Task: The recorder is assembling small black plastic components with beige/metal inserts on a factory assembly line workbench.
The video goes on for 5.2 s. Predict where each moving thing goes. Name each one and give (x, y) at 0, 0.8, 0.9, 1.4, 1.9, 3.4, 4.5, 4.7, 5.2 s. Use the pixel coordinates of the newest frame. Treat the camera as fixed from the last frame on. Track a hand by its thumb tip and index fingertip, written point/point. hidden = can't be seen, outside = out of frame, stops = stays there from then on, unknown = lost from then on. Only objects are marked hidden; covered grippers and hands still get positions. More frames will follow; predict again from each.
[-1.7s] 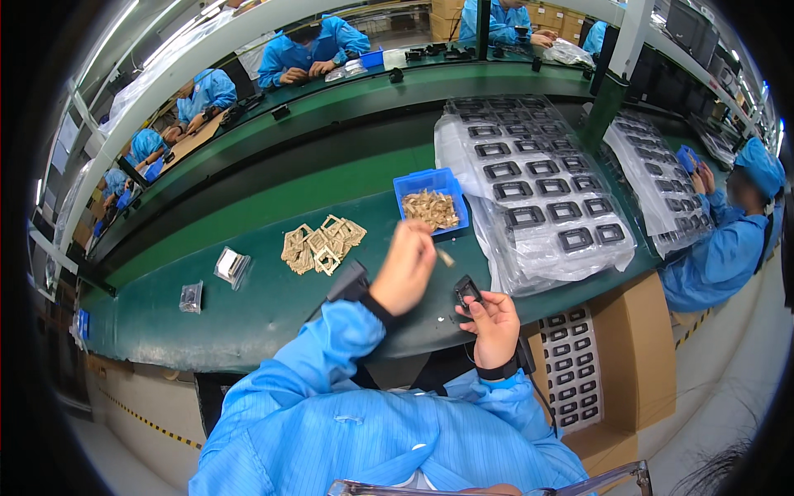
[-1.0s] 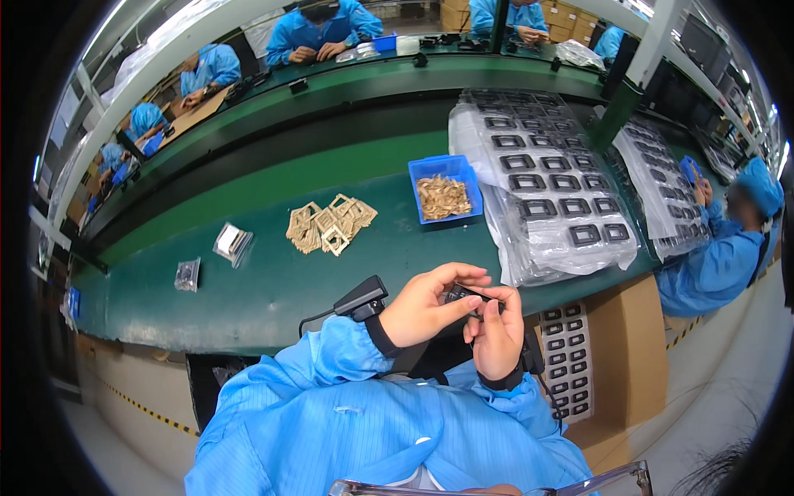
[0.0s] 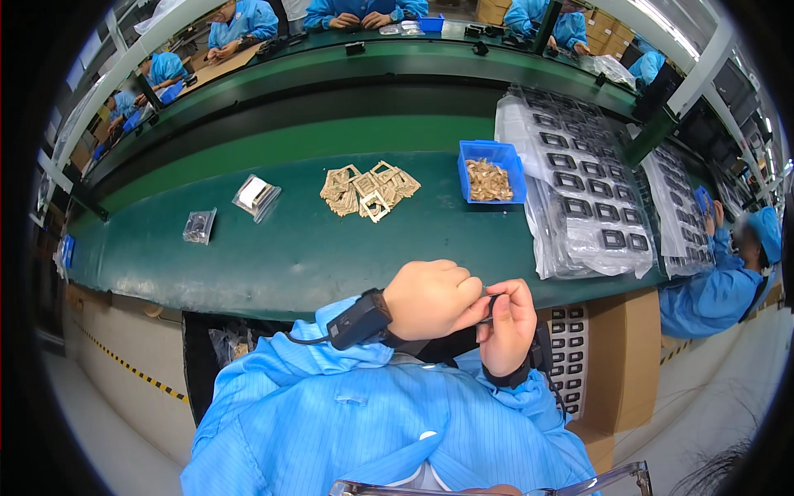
black plastic casing: (489, 309) (478, 284) (482, 285) (489, 270) (501, 263) (484, 258) (474, 264) (475, 266) (492, 273)
small beige insert strip: hidden (481, 285) (484, 283) (487, 260) (501, 256) (484, 252) (475, 257) (475, 259) (495, 266)
left hand: (479, 299)/(459, 299) (469, 275)/(464, 266) (468, 280)/(469, 270) (481, 292)/(487, 279) (493, 285)/(497, 276) (484, 277)/(484, 270) (469, 284)/(474, 278) (471, 287)/(475, 280) (492, 293)/(497, 284)
right hand: (501, 295)/(491, 287) (492, 289)/(488, 278) (486, 293)/(486, 277) (487, 299)/(494, 270) (497, 293)/(503, 268) (478, 285)/(488, 260) (470, 296)/(475, 274) (473, 297)/(477, 275) (487, 306)/(496, 280)

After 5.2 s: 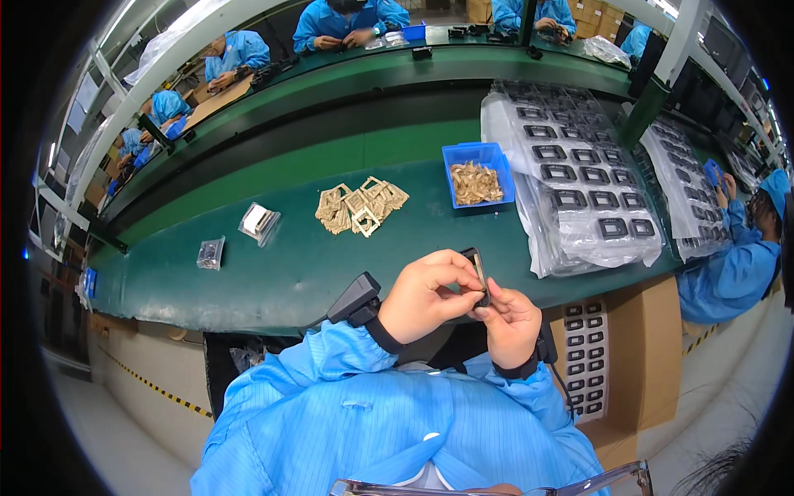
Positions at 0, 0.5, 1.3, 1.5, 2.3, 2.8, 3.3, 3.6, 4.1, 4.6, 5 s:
black plastic casing: (476, 277) (495, 274) (495, 297) (479, 303) (474, 309) (468, 319) (466, 314) (455, 322) (440, 313) (408, 320) (372, 350)
left hand: (475, 297)/(480, 287) (458, 190)/(456, 185) (482, 295)/(490, 279) (472, 306)/(480, 286) (466, 305)/(471, 293) (470, 302)/(440, 306) (463, 302)/(462, 295) (460, 308)/(453, 302) (429, 295)/(436, 298) (385, 303)/(404, 308) (341, 351)/(366, 328)
right hand: (477, 310)/(483, 283) (501, 296)/(507, 271) (505, 294)/(502, 283) (493, 300)/(492, 289) (500, 291)/(489, 289) (508, 288)/(476, 291) (498, 288)/(481, 295) (483, 291)/(470, 302) (466, 284)/(461, 298) (429, 289)/(427, 303) (399, 327)/(404, 331)

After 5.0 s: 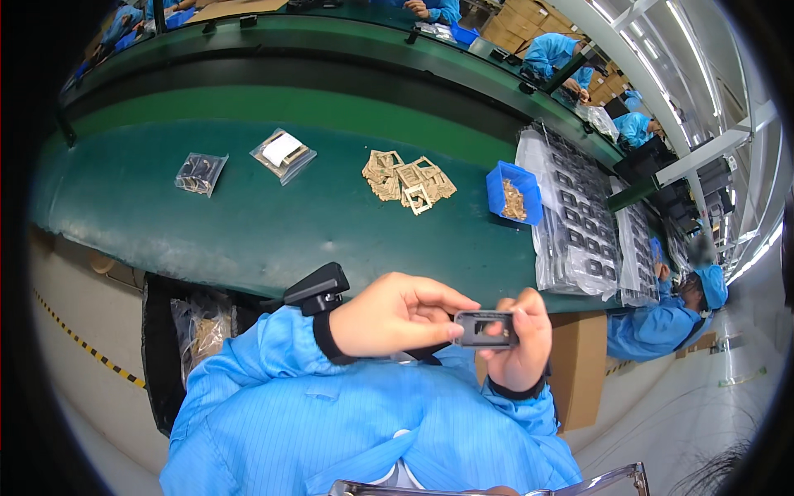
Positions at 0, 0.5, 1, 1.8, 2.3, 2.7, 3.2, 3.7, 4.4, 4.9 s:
black plastic casing: (485, 329) (513, 345) (515, 339) (525, 328) (523, 318) (524, 312) (510, 311) (498, 309) (480, 306) (549, 279)
left hand: (454, 330)/(472, 308) (463, 384)/(479, 353) (468, 373)/(479, 350) (471, 354)/(490, 333) (475, 332)/(488, 317) (485, 324)/(493, 310) (476, 316)/(479, 312) (462, 314)/(471, 305) (459, 310)/(463, 300) (462, 299)/(462, 283)
right hand: (521, 309)/(516, 313) (476, 364)/(542, 310) (481, 356)/(557, 309) (486, 341)/(555, 305) (497, 323)/(551, 288) (503, 316)/(552, 278) (495, 313)/(533, 272) (487, 313)/(519, 264) (468, 314)/(498, 272) (563, 282)/(569, 277)

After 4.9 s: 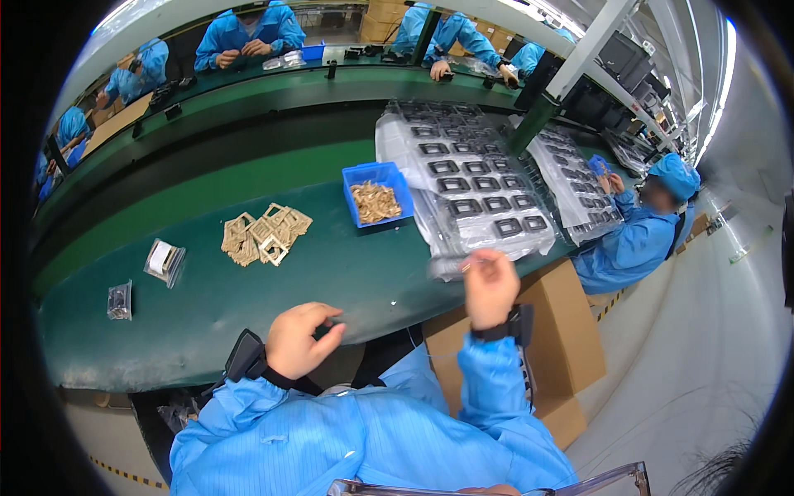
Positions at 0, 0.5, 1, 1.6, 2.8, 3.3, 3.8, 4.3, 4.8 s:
black plastic casing: (452, 267) (533, 225) (532, 221) (532, 221) (540, 222) (551, 211) (564, 202) (588, 290) (587, 314)
clear tray of black casings: (465, 167) (465, 167) (465, 167) (467, 167) (468, 170) (479, 164) (486, 160) (518, 219) (524, 238)
left hand: (342, 333)/(338, 317) (341, 316)/(338, 303) (346, 315)/(343, 303) (433, 285)/(436, 278) (435, 184)/(430, 180) (446, 186)/(418, 161) (456, 180)/(420, 139) (466, 244)/(464, 224) (465, 254)/(471, 226)
right hand: (467, 265)/(472, 256) (514, 234)/(521, 233) (524, 249)/(516, 254) (537, 239)/(521, 245) (521, 234)/(521, 235) (511, 228)/(525, 212) (525, 225)/(544, 203) (557, 321)/(573, 294) (559, 339)/(569, 316)

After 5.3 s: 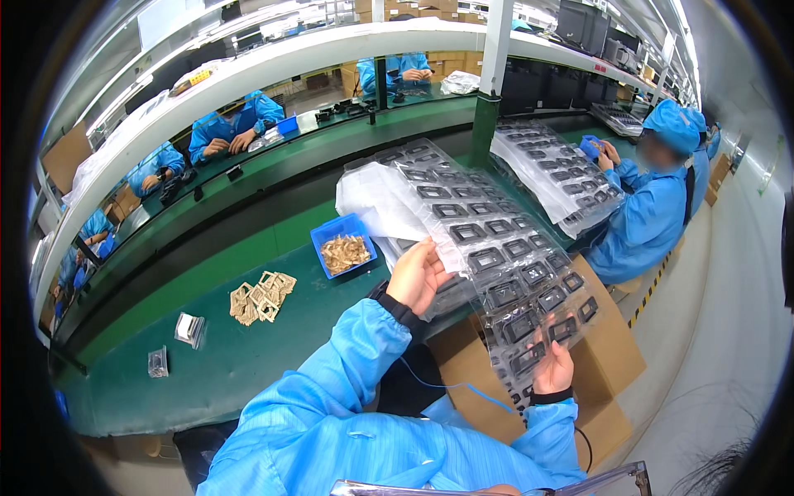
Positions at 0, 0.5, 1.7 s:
black plastic casing: (588, 309) (566, 305) (549, 338)
clear tray of black casings: (496, 246) (460, 263) (429, 315)
white foam sheet: (437, 223) (434, 263) (417, 324)
left hand: (438, 248)/(444, 236) (435, 343)/(441, 332) (383, 377)/(405, 374)
right hand: (553, 344)/(567, 314) (532, 353)/(545, 318) (542, 386)/(517, 365)

